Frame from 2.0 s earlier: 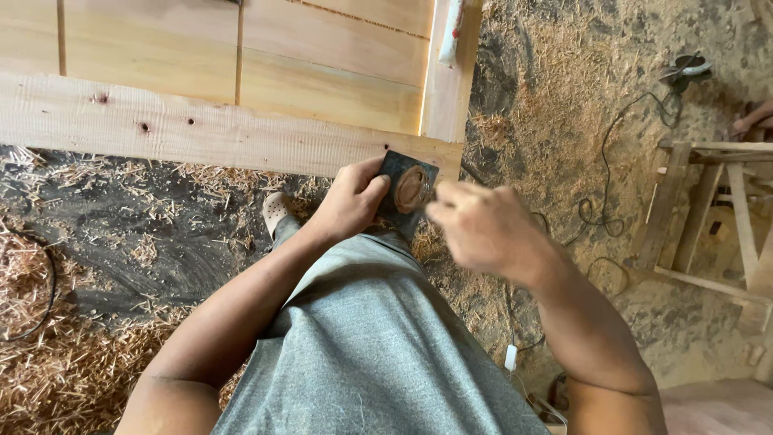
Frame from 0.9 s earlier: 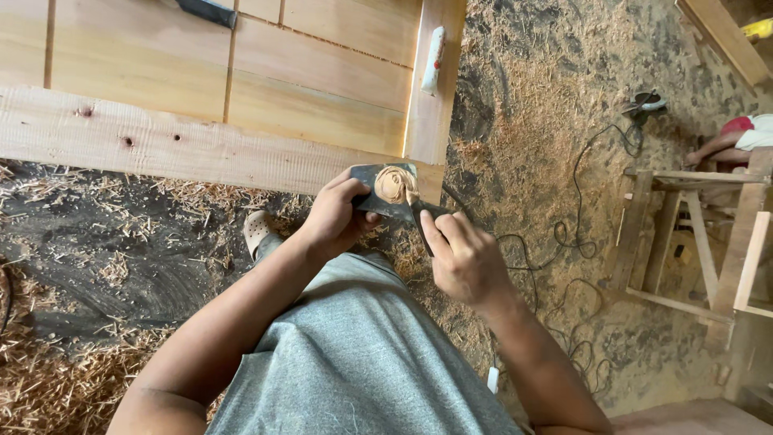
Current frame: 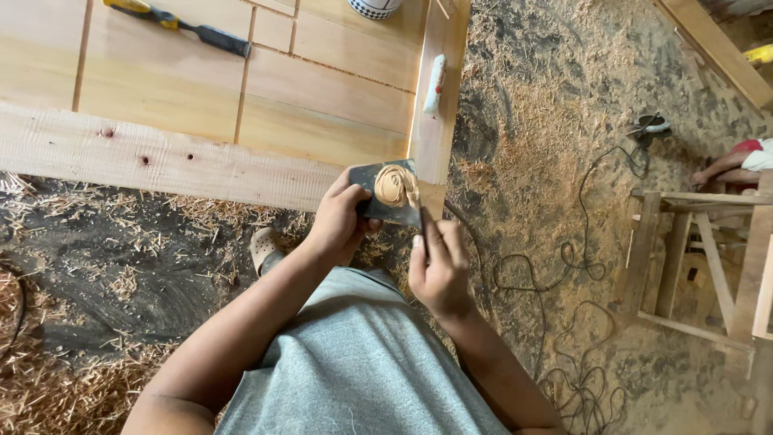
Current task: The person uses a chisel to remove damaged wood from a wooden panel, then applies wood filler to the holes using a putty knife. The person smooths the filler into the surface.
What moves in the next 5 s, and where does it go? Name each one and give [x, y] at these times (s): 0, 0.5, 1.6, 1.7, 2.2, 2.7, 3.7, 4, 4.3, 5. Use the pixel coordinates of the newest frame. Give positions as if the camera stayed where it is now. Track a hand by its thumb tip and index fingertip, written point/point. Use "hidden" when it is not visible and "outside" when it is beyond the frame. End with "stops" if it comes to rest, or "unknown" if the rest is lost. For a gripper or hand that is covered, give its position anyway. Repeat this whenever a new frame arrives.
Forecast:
metal scraper with blob of filler: [385, 191] [394, 209] [402, 212] [400, 211] [426, 174] [465, 182] [431, 196] [420, 197] [418, 199] [421, 191]
flat dark metal putty scraper: [424, 230] [455, 247] [441, 214] [438, 218] [511, 213] [508, 220] [465, 206] [446, 212] [439, 230] [461, 227]
left hand: [364, 192]/[375, 172] [367, 195]/[392, 178] [402, 174]/[407, 196] [399, 171]/[403, 193] [399, 164]/[417, 156] [441, 184]/[457, 161] [416, 202]/[428, 180] [404, 203]/[418, 181] [402, 201]/[413, 180] [397, 185]/[410, 176]
right hand: [422, 237]/[424, 210] [466, 239]/[466, 245] [432, 204]/[447, 203] [432, 209]/[445, 209] [524, 211]/[523, 209] [490, 235]/[504, 214] [479, 205]/[483, 211] [468, 219]/[469, 226] [472, 213]/[470, 229] [476, 240]/[465, 219]

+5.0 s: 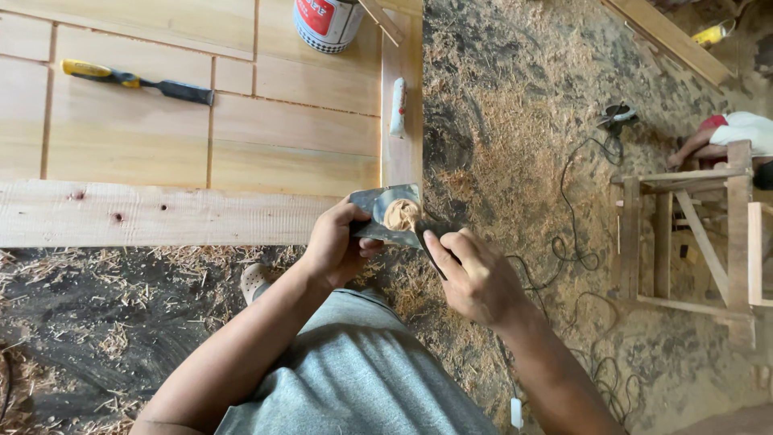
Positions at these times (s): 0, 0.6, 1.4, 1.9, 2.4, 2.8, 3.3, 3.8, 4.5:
metal scraper with blob of filler: [386, 215] [391, 210] [370, 194] [374, 204] [382, 214] [333, 196] [293, 240] [302, 241] [318, 259]
flat dark metal putty scraper: [429, 245] [470, 242] [413, 240] [444, 235] [404, 241] [397, 232] [374, 235] [360, 239] [395, 244]
left hand: [362, 213]/[374, 202] [363, 207]/[386, 184] [354, 196]/[359, 180] [353, 201]/[366, 180] [365, 211]/[377, 200] [314, 199]/[323, 180] [276, 244]/[282, 232] [286, 242]/[293, 231] [305, 259]/[307, 245]
right hand: [445, 256]/[431, 237] [481, 224]/[474, 232] [418, 241]/[418, 237] [454, 230]/[443, 235] [427, 239]/[409, 245] [406, 233]/[397, 230] [379, 245]/[376, 235] [367, 238]/[363, 237] [403, 243]/[397, 241]

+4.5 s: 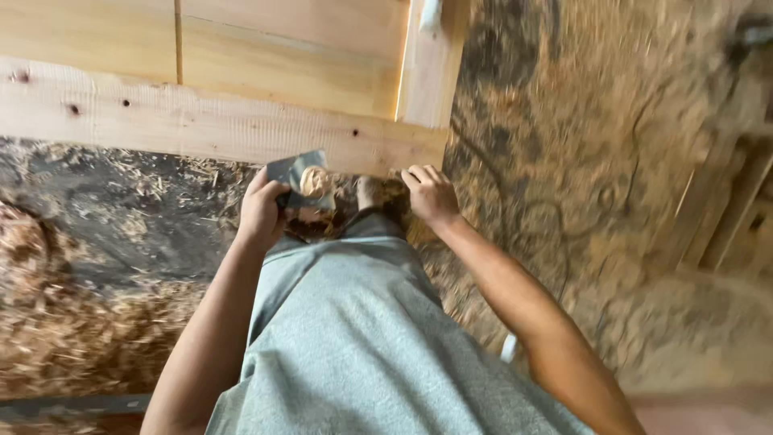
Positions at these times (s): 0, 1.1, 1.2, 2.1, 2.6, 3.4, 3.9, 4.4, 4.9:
metal scraper with blob of filler: [301, 181] [357, 197] [332, 195] [339, 229] [338, 226] [347, 218] stops
flat dark metal putty scraper: [402, 175] [413, 222] [401, 194] [376, 171] [394, 165] [414, 129] [411, 145] [401, 148] [390, 151]
left hand: [283, 180]/[288, 163] [342, 202]/[343, 189] [320, 203]/[320, 189] [327, 239]/[325, 222] [326, 237]/[323, 223] [334, 228]/[334, 213] stops
right hand: [411, 175]/[406, 171] [414, 209]/[406, 221] [411, 187]/[400, 196] [394, 174]/[384, 175] [389, 169]/[380, 164] [425, 128]/[415, 128] [424, 142]/[422, 147] [438, 145]/[430, 152] [403, 150]/[394, 147]

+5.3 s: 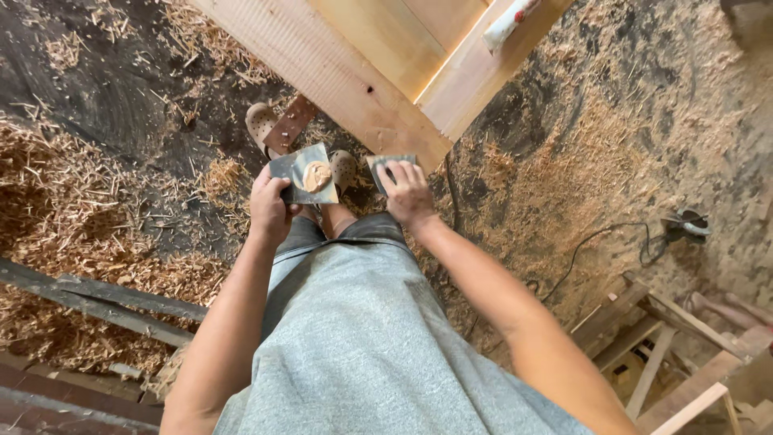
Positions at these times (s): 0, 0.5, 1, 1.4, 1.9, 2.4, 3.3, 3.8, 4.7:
metal scraper with blob of filler: [303, 175] [309, 178] [314, 180] [314, 177] [298, 180] [289, 163] [290, 164] [286, 163] [308, 157]
flat dark metal putty scraper: [391, 170] [381, 143] [434, 173] [380, 138] [415, 134] [414, 141] [385, 166] [368, 137] [405, 150]
left hand: [284, 178]/[291, 162] [289, 182]/[296, 165] [295, 183]/[303, 169] [294, 181]/[303, 165] [276, 186]/[283, 170] [267, 171]/[274, 153] [269, 173]/[276, 154] [265, 170]/[273, 152] [289, 167]/[295, 148]
right hand: [393, 176]/[382, 163] [385, 155]/[375, 152] [437, 172]/[432, 164] [372, 140]/[371, 130] [413, 144]/[411, 141] [415, 146]/[413, 156] [382, 171]/[374, 160] [378, 144]/[371, 137] [411, 148]/[407, 140]

